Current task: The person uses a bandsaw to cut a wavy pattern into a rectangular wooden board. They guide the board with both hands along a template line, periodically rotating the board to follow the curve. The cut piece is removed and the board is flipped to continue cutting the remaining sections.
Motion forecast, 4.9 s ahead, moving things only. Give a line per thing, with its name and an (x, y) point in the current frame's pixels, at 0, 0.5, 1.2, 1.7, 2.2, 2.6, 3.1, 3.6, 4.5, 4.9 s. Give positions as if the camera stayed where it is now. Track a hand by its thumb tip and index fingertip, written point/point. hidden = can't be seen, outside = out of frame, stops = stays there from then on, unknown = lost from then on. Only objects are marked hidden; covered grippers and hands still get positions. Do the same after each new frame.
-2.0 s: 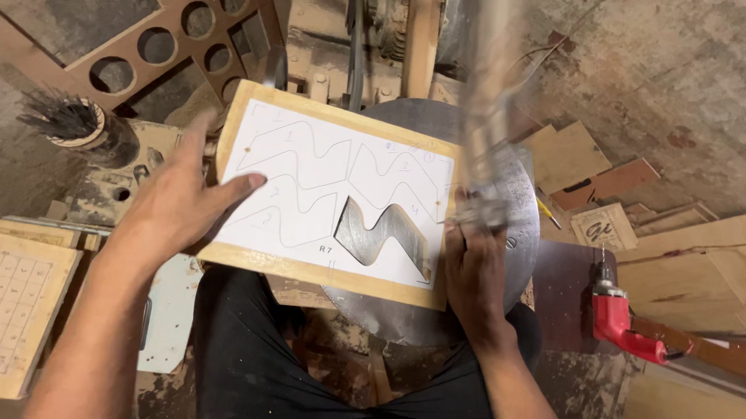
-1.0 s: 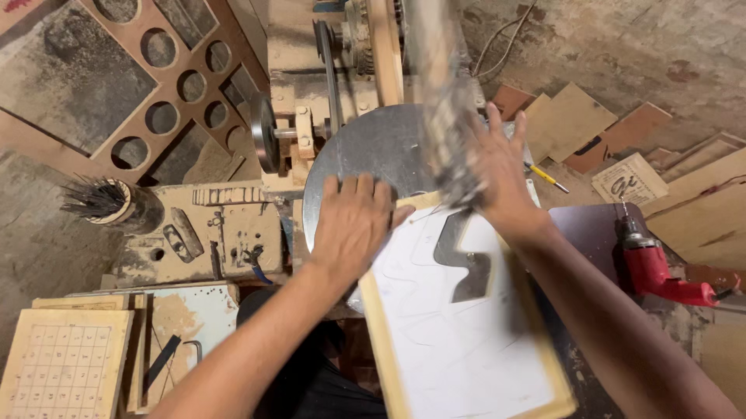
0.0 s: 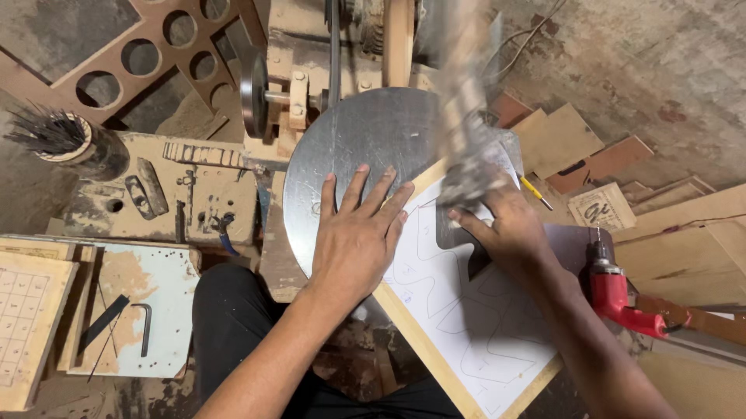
wooden board with white wavy paper template: (480, 291) (483, 280) (480, 278) (482, 273) (481, 271) (482, 269) (483, 263) (480, 260) (463, 262) (450, 272)
left hand: (405, 217)/(407, 185) (403, 210)/(405, 179) (406, 215)/(409, 181) (404, 201)/(408, 172) (407, 199)/(410, 170) (405, 194)/(408, 165) (403, 189)/(407, 160) (406, 183)/(408, 153) (406, 168)/(414, 146) (397, 161)/(386, 125)
right hand: (457, 217)/(469, 200) (464, 206)/(467, 187) (460, 218)/(463, 195) (461, 203)/(471, 155) (462, 189)/(469, 151) (461, 187)/(466, 145) (469, 185)/(465, 134) (486, 154)/(473, 147) (478, 181)/(480, 148) (497, 195)/(503, 152)

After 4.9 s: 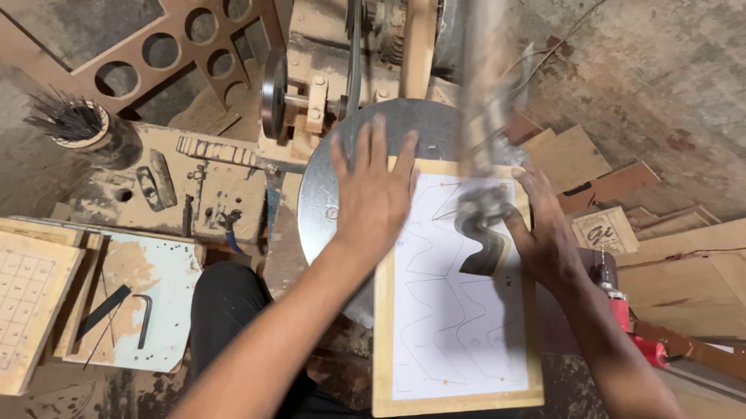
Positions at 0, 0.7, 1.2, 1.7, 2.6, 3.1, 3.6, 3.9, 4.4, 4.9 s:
wooden board with white wavy paper template: (458, 285) (411, 288) (386, 277) (376, 270) (377, 258) (378, 250) (381, 251) (388, 260) (395, 265) (418, 267)
left hand: (415, 171)/(407, 134) (433, 181)/(440, 147) (448, 176)/(453, 149) (464, 173)/(475, 157) (466, 170)/(477, 130) (470, 173)/(462, 153) (460, 165)/(466, 138) (447, 163)/(457, 128) (440, 206)/(444, 174) (435, 201)/(436, 157)
right hand: (510, 213)/(520, 170) (516, 277)/(535, 227) (484, 309)/(520, 265) (471, 316)/(508, 282) (467, 312)/(502, 279) (462, 310)/(500, 281) (473, 297)/(505, 263) (484, 286)/(512, 245) (498, 263)/(516, 227) (442, 355)/(462, 320)

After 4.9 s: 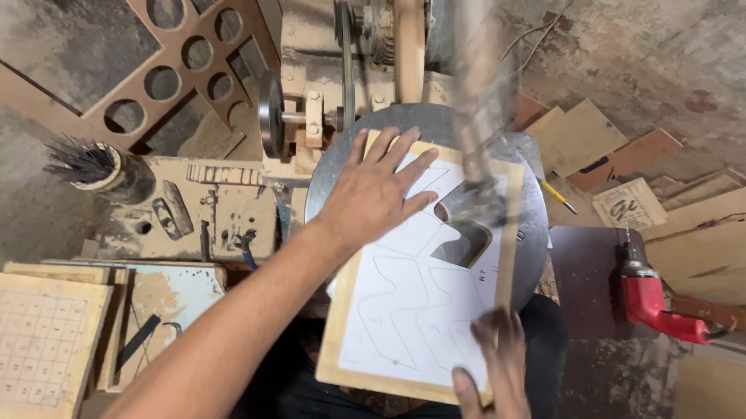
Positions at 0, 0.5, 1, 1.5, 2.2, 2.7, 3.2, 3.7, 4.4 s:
wooden board with white wavy paper template: (424, 265) (435, 272) (441, 265) (443, 262) (450, 254) (449, 247) (450, 243) (449, 240) (445, 225)
left hand: (434, 197)/(431, 151) (422, 199)/(400, 151) (413, 198)/(396, 147) (411, 191)/(392, 144) (405, 187)/(393, 152) (411, 174)/(398, 138) (409, 172)/(394, 136) (409, 171)/(391, 131) (425, 190)/(415, 159)
right hand: (457, 352)/(474, 314) (522, 316)/(528, 287) (539, 287)/(543, 264) (543, 276)/(543, 253) (540, 271)/(542, 246) (544, 261)/(542, 240) (543, 256)/(541, 235) (543, 251)/(543, 230) (453, 337)/(466, 304)

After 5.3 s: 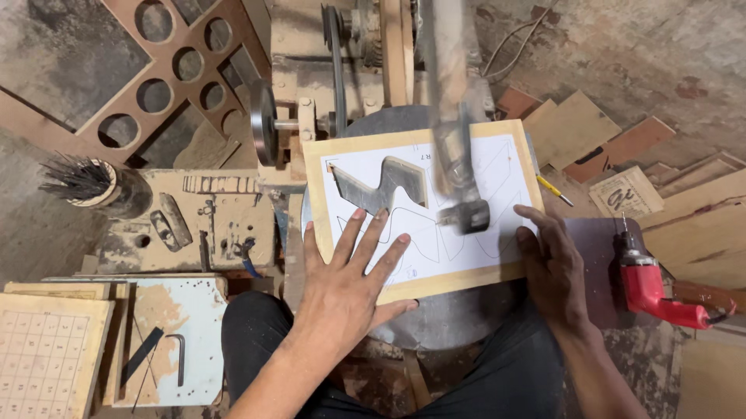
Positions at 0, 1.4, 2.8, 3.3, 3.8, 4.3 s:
wooden board with white wavy paper template: (424, 209) (421, 197) (419, 188) (385, 209) (390, 250) (400, 261)
left hand: (413, 309)/(403, 237) (410, 295)/(400, 223) (409, 282)/(398, 211) (426, 300)/(386, 240) (368, 173)/(362, 124) (361, 183)/(347, 135)
right hand: (520, 233)/(524, 212) (521, 214)/(523, 187) (519, 213)/(522, 186) (445, 257)/(469, 240) (469, 242)/(479, 213) (497, 283)/(491, 256)

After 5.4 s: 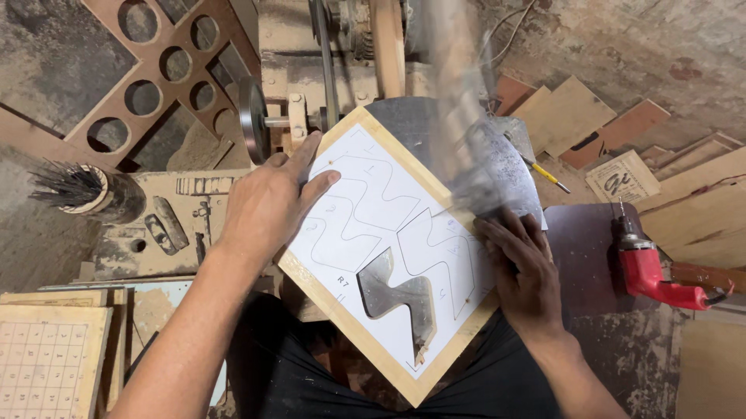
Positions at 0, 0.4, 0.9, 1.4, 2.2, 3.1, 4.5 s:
wooden board with white wavy paper template: (387, 254) (385, 253) (391, 252) (397, 252) (395, 241) (389, 215) (410, 183)
left hand: (335, 180)/(312, 135) (325, 183)/(300, 137) (319, 193)/(285, 149) (314, 215)/(271, 174) (312, 194)/(270, 152) (389, 214)/(360, 176) (420, 295)/(394, 224)
right hand: (490, 245)/(484, 223) (488, 245)/(481, 222) (489, 226)/(493, 215) (496, 208)/(486, 196) (492, 197)/(482, 189) (479, 199)/(464, 190) (460, 246)/(486, 216)

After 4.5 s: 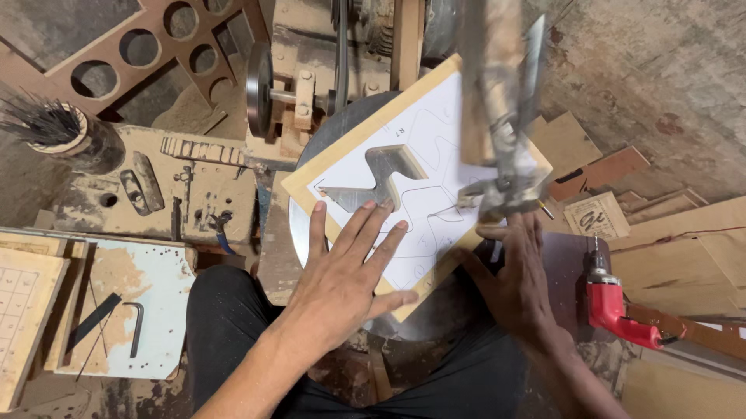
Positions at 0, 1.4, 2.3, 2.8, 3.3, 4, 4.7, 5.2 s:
wooden board with white wavy paper template: (417, 186) (439, 180) (436, 174) (419, 168) (403, 159) (367, 173) (342, 200) (337, 212)
left hand: (413, 297)/(396, 224) (390, 292)/(403, 195) (394, 283)/(402, 190) (409, 278)/(397, 190) (395, 294)/(399, 190) (398, 283)/(367, 206) (306, 241)/(296, 225) (312, 262)/(289, 247)
right hand: (456, 255)/(485, 229) (443, 254)/(470, 232) (443, 241)/(468, 213) (442, 242)/(477, 208) (422, 252)/(449, 217) (440, 243)/(444, 219) (448, 226)/(455, 214) (449, 221)/(457, 200)

